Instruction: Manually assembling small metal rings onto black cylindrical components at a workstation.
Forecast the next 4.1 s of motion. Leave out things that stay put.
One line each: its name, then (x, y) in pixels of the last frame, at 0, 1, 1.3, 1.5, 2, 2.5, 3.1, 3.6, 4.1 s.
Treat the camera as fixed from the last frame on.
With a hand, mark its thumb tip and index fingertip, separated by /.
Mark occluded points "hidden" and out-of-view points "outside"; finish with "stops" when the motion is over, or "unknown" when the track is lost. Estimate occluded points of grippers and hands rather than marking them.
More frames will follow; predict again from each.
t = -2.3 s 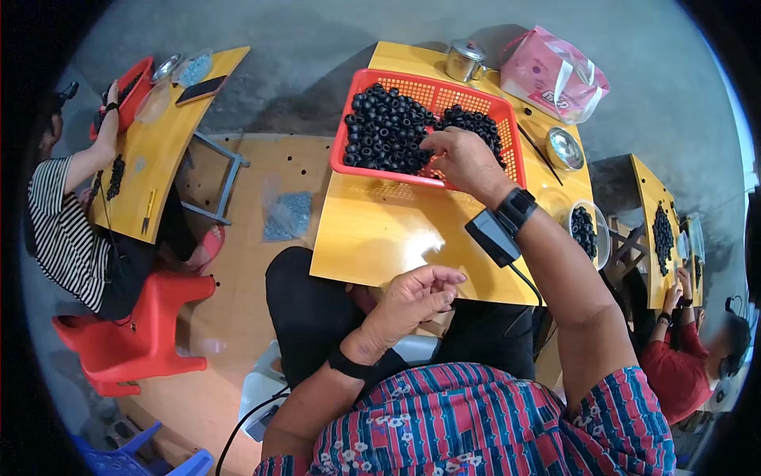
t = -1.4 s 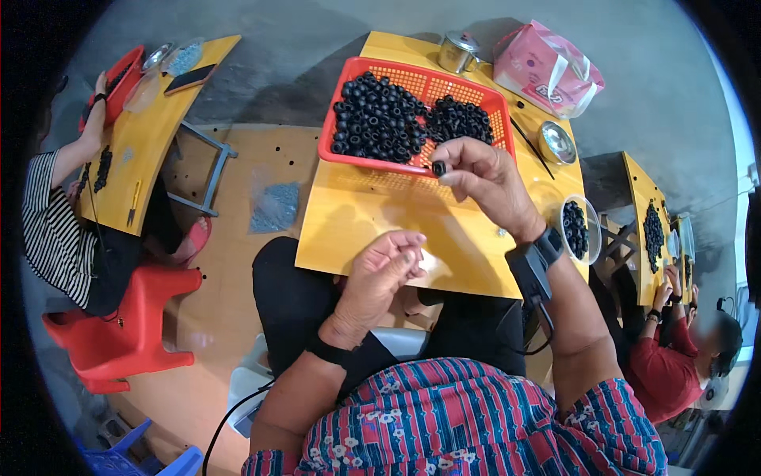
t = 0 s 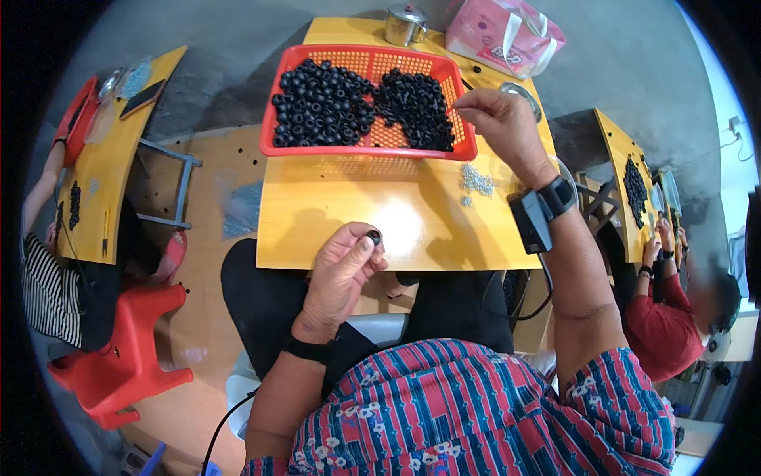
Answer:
black rounded cylindrical cap: (373, 237) (375, 237) (378, 237) (377, 238) (379, 237) (361, 221) (370, 223) (378, 228) (381, 229)
left hand: (366, 239)/(377, 235) (367, 239)/(375, 233) (372, 240)/(379, 237) (372, 240)/(379, 237) (372, 240)/(380, 236) (356, 226)/(363, 217) (361, 228)/(371, 220) (372, 233)/(380, 225) (378, 232)/(384, 226)
right hand: (464, 112)/(460, 107) (482, 206)/(480, 196) (448, 197)/(437, 171) (443, 189)/(431, 166) (439, 193)/(435, 176) (390, 208)/(379, 189) (397, 215)/(396, 206) (393, 214)/(382, 215) (390, 222)/(379, 218)

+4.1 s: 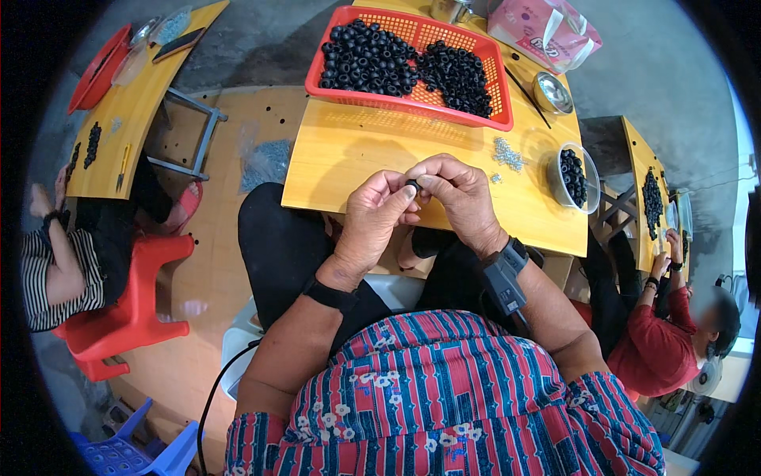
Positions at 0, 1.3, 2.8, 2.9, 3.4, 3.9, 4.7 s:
black rounded cylindrical cap: (413, 186) (416, 204) (415, 203) (414, 202) (397, 207) (412, 295) (422, 304)
small black cylindrical insert: hidden hidden hidden hidden (450, 102) (445, 279) (439, 307)
left hand: (410, 188)/(415, 184) (416, 211)/(417, 202) (414, 209)/(415, 200) (415, 208)/(416, 199) (391, 214)/(395, 202) (405, 306)/(410, 284) (418, 317)/(423, 291)
right hand: (423, 179)/(413, 175) (471, 102)/(463, 92) (452, 104)/(446, 105) (451, 105)/(443, 105) (458, 105)/(451, 101) (459, 286)/(442, 265) (454, 307)/(441, 292)

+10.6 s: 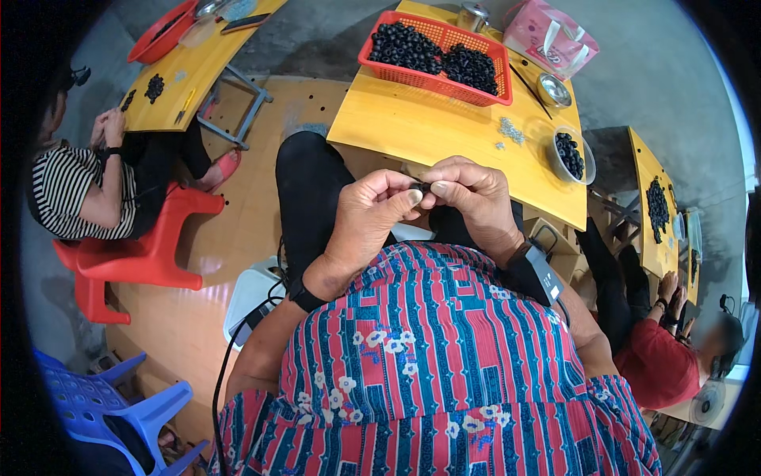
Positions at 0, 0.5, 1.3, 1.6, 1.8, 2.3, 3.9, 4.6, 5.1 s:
right hand: (436, 187)/(425, 178) (437, 186)/(422, 176) (434, 191)/(414, 200) (434, 193)/(413, 192) (434, 192)/(419, 177) (441, 183)/(425, 177) (436, 188)/(423, 181) (432, 186)/(412, 199) (436, 185)/(415, 195)

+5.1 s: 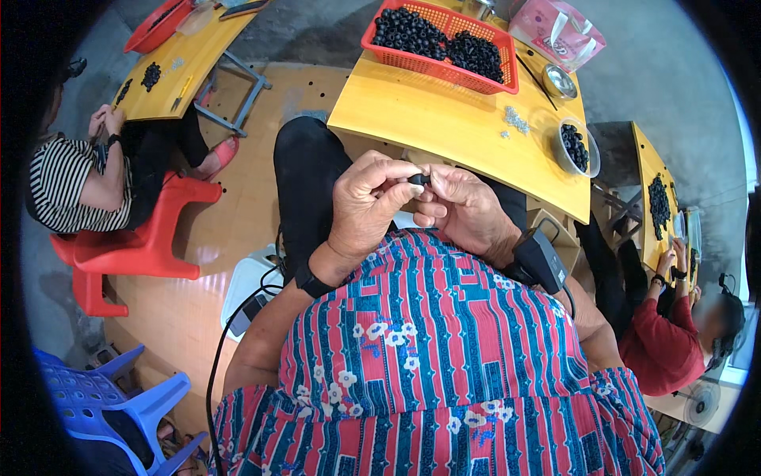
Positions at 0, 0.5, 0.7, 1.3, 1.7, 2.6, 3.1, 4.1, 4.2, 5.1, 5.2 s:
right hand: (439, 171)/(417, 181) (436, 173)/(420, 185) (438, 173)/(422, 186) (435, 177)/(425, 170) (434, 177)/(423, 173) (433, 166)/(420, 169) (430, 167)/(418, 172) (436, 170)/(421, 189) (439, 171)/(425, 191) (430, 193)/(419, 189) (428, 195)/(418, 187)

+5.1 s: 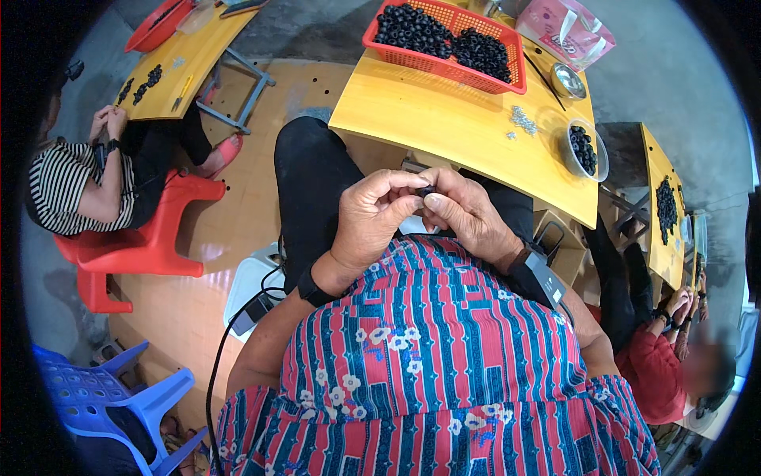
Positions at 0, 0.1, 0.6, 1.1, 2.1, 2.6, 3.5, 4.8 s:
left hand: (422, 202)/(425, 184) (420, 200)/(422, 183) (415, 200)/(418, 183) (411, 195)/(418, 181) (434, 205)/(432, 171) (418, 193)/(420, 178) (421, 194)/(426, 178) (425, 192)/(425, 173)
right hand: (430, 198)/(419, 194) (428, 200)/(418, 191) (422, 203)/(415, 186) (430, 191)/(410, 190) (428, 195)/(414, 189) (445, 176)/(428, 192) (437, 179)/(424, 199) (425, 190)/(410, 194)

